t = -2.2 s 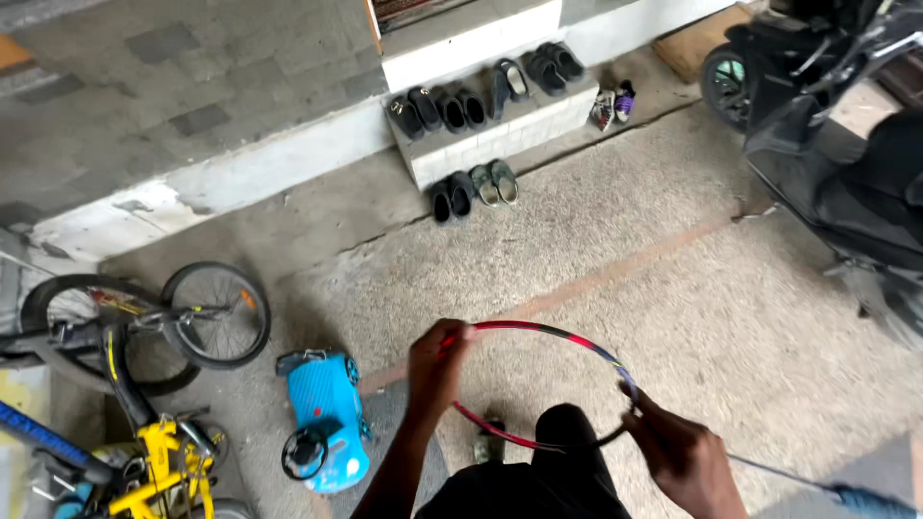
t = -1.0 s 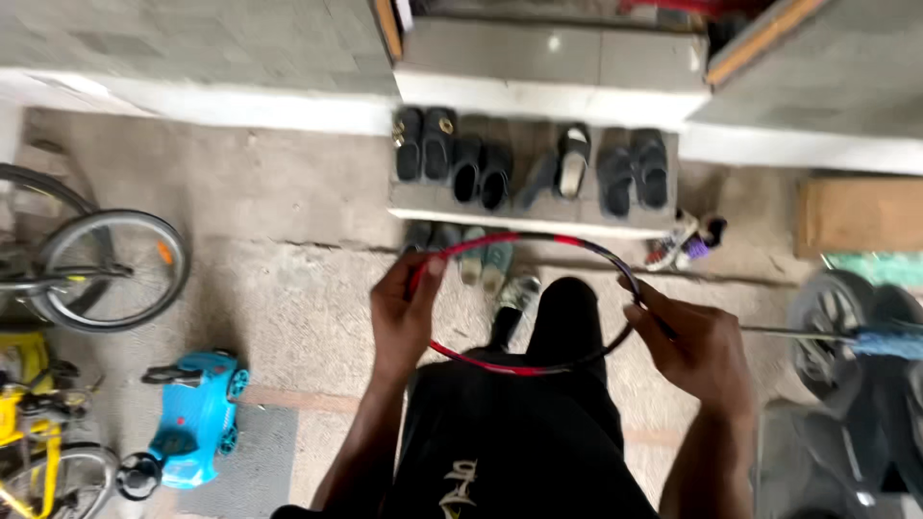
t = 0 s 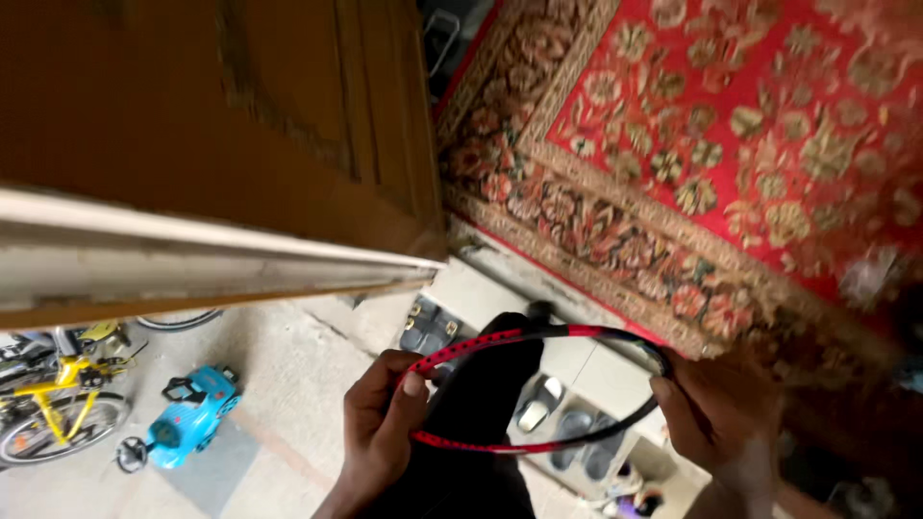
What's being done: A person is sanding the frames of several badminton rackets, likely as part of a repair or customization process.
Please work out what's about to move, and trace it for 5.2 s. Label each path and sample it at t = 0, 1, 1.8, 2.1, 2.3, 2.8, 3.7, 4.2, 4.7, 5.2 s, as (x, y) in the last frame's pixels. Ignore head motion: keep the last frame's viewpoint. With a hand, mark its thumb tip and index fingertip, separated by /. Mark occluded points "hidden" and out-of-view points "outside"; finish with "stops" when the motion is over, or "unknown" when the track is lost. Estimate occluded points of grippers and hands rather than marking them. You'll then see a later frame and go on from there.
pink and navy badminton racket with blue grip: (671, 378) hidden hidden outside outside outside hidden outside outside outside
left hand: (414, 375)/(433, 378) outside outside outside outside outside unknown

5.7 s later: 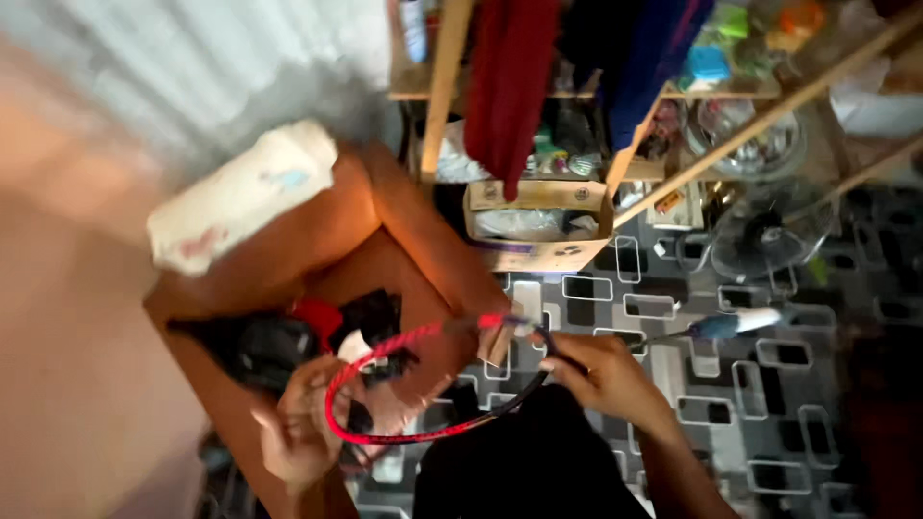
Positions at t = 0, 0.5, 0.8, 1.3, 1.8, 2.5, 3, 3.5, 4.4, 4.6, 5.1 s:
pink and navy badminton racket with blue grip: (551, 353) (574, 151) (562, 96) (520, 124) outside outside outside outside outside (558, 3) (527, 103)
dark red garment: (509, 87) (509, 87) (509, 87) outside outside outside outside outside outside outside outside
navy track pants with red stripes: (649, 58) (649, 58) (649, 58) (649, 58) outside outside outside outside outside outside outside
left hand: (274, 412)/(348, 376) (563, 181)/(559, 147) (549, 146)/(535, 133) (509, 165)/(520, 134) outside outside outside/(511, 1) outside outside (560, 1)/(567, 2) (528, 108)/(534, 96)
right hand: (544, 369)/(533, 339) (568, 168)/(559, 171) (585, 73)/(578, 79) outside outside outside outside outside outside outside outside

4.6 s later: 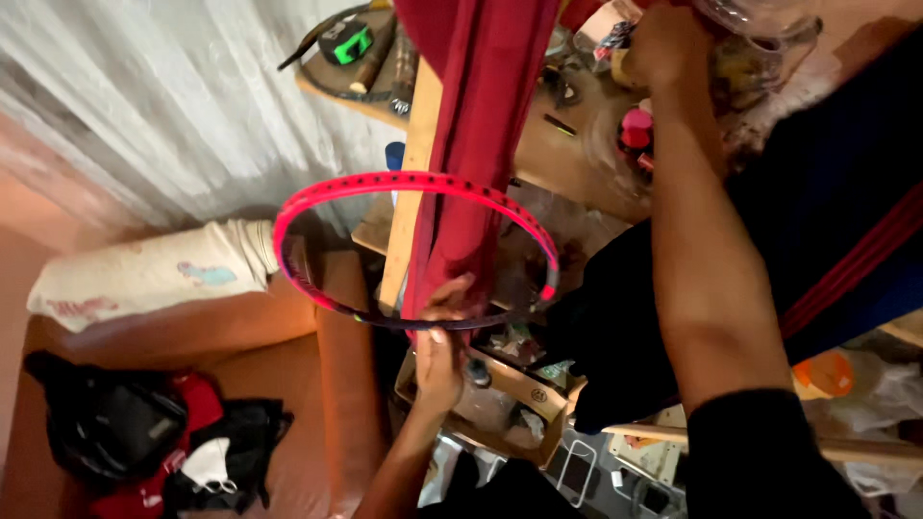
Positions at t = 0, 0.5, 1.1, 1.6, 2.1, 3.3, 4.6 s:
pink and navy badminton racket with blue grip: (440, 324) (365, 410) outside hidden hidden hidden hidden
brown sandpaper piece: (623, 66) (486, 317) outside hidden hidden hidden hidden
dark red garment: (476, 130) (379, 215) outside hidden hidden hidden hidden
navy track pants with red stripes: (836, 216) (655, 337) hidden hidden hidden hidden hidden
left hand: (435, 330)/(460, 320) (355, 425)/(384, 401) outside unknown
right hand: (636, 64)/(661, 29) (532, 280)/(528, 245) outside unknown

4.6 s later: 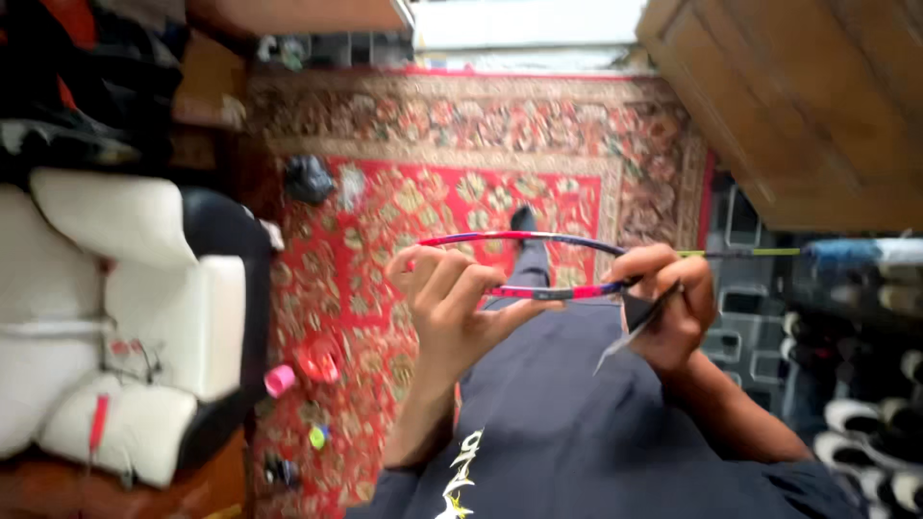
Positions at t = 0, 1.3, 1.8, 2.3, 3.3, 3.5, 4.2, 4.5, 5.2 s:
pink and navy badminton racket with blue grip: (635, 257) outside outside outside outside outside outside outside outside
brown sandpaper piece: (637, 324) outside outside outside outside outside outside outside outside
left hand: (554, 305)/(497, 303) outside outside outside outside outside outside outside outside
right hand: (696, 323)/(657, 307) outside outside outside outside outside outside outside outside

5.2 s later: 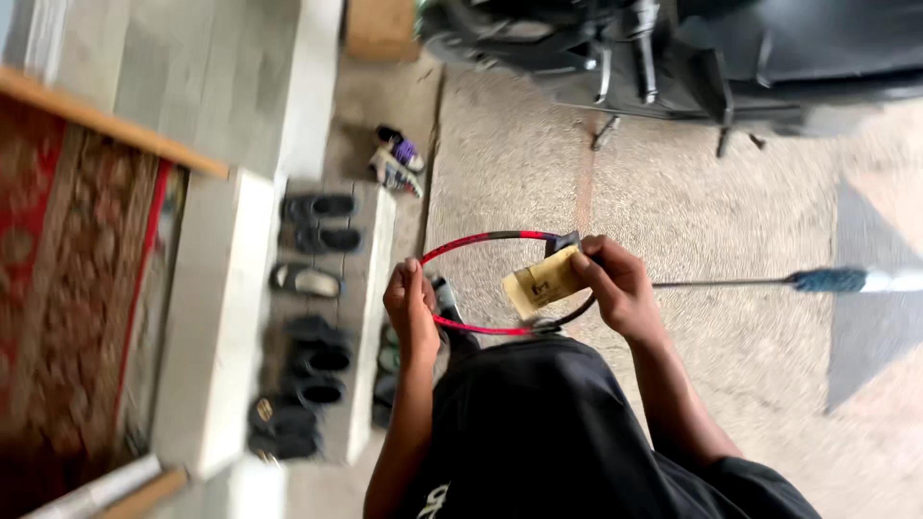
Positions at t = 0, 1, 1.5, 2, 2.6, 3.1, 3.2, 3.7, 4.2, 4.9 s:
pink and navy badminton racket with blue grip: (603, 284) outside outside outside outside outside outside outside outside outside
brown sandpaper piece: (544, 283) outside outside outside outside outside outside outside outside outside
left hand: (414, 262)/(421, 285) outside outside outside outside outside outside outside outside outside
right hand: (578, 257)/(576, 266) outside outside outside outside outside outside outside outside outside

